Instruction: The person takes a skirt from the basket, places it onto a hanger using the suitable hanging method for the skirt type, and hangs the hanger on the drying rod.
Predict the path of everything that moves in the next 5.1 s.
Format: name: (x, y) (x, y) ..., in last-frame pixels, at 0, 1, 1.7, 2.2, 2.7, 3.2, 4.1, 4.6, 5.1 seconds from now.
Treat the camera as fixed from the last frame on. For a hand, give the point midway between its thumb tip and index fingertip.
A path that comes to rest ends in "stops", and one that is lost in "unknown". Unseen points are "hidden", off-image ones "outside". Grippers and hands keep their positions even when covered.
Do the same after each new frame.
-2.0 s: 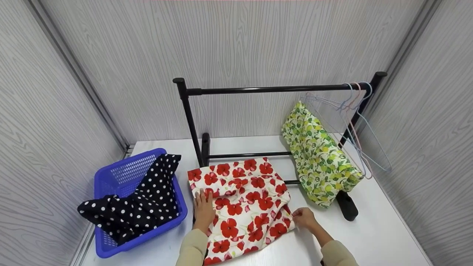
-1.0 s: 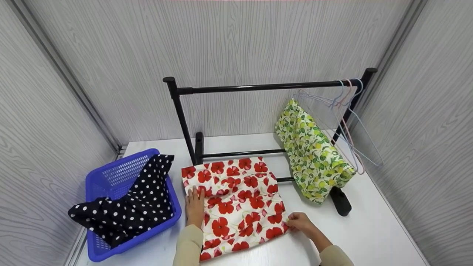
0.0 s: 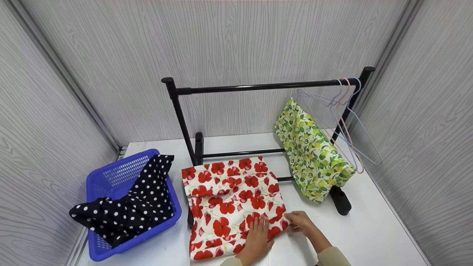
pink wire hanger: (341, 120) (341, 120) (341, 120) (341, 119) (343, 119) (349, 119) (357, 116) (359, 114) (364, 129)
left hand: (267, 227) (255, 222) stops
right hand: (283, 214) (299, 193) (355, 150) (351, 149) (357, 148) (369, 147) (379, 147) (383, 146) (387, 166)

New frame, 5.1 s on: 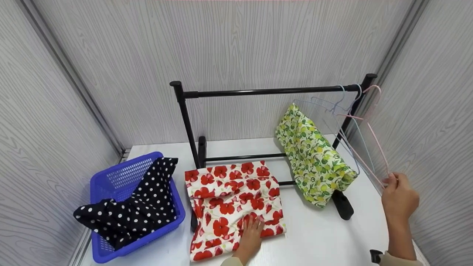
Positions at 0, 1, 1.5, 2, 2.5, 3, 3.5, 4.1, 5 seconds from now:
white skirt with red flowers: (235, 208) (235, 208) (232, 206) (232, 206) (228, 203) (222, 197) (217, 194) (215, 192) (225, 200)
pink wire hanger: (366, 134) (385, 151) (343, 150) (317, 160) (300, 170) (298, 173) (291, 176) (285, 175) (275, 176)
left hand: (258, 225) (264, 221) (258, 212) (258, 217) (252, 205) (243, 192) (233, 183) (225, 179) (255, 196)
right hand: (388, 170) (410, 202) (364, 193) (332, 194) (319, 200) (315, 202) (307, 202) (299, 203) (277, 205)

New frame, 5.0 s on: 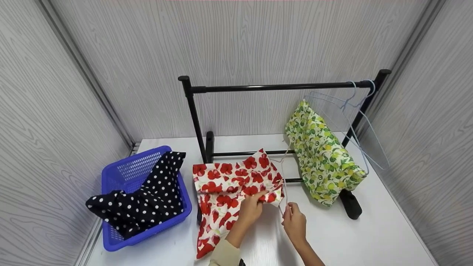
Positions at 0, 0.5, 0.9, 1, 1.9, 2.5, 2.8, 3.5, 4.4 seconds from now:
pink wire hanger: (282, 173) (275, 173) (272, 174) (272, 174) (273, 175) (264, 177) stops
left hand: (261, 192) (268, 198) (269, 205) (270, 205) (272, 192) (268, 189) (267, 190) stops
right hand: (283, 202) (276, 204) (274, 206) (274, 207) (271, 207) (280, 189) (278, 190) (275, 197) (277, 204)

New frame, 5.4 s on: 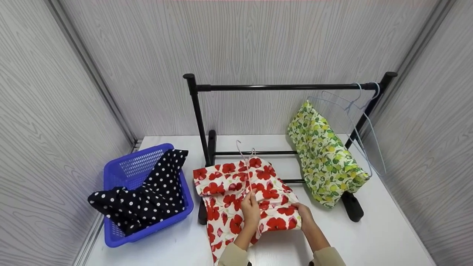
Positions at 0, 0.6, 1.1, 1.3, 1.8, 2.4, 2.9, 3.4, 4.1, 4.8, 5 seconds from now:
white skirt with red flowers: (242, 198) (250, 195) (255, 195) (256, 195) (253, 192) (257, 193) (261, 192) (271, 192) (269, 201) (267, 202) (267, 204)
pink wire hanger: (248, 177) (246, 176) (243, 173) (242, 174) (259, 174) (263, 170) (270, 162) (275, 156) (266, 155) stops
left hand: (251, 187) (248, 189) (245, 185) (246, 186) (258, 191) (259, 185) (244, 185) (233, 175) (220, 157) (206, 149) (208, 148)
right hand: (285, 200) (296, 194) (300, 201) (301, 205) (269, 202) (266, 200) (280, 194) (297, 185) (307, 185) (317, 187) (314, 189)

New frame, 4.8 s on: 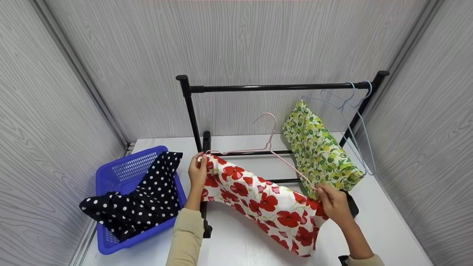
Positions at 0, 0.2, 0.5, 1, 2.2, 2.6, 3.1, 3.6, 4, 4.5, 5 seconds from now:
white skirt with red flowers: (264, 203) (264, 205) (261, 205) (261, 204) (282, 182) (293, 172) (303, 156) (309, 153) (310, 153) (313, 150) (318, 149)
pink wire hanger: (266, 157) (262, 159) (259, 159) (264, 158) (294, 141) (310, 132) (326, 120) (333, 116) (332, 119) (339, 119) (346, 119)
left hand: (201, 150) (203, 150) (198, 153) (200, 149) (209, 186) (206, 198) (203, 201) stops
right hand: (313, 187) (311, 189) (306, 192) (311, 192) (329, 182) (337, 175) (341, 163) (345, 154) (342, 157) (344, 157) (348, 156)

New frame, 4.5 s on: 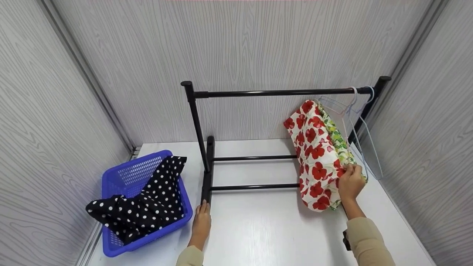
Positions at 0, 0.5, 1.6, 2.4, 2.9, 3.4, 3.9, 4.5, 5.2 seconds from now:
left hand: (205, 206) (205, 205) (206, 206) (207, 203) (196, 192) (152, 204) (126, 210) (120, 210) (131, 216)
right hand: (347, 161) (351, 161) (347, 181) (343, 201) (348, 208) stops

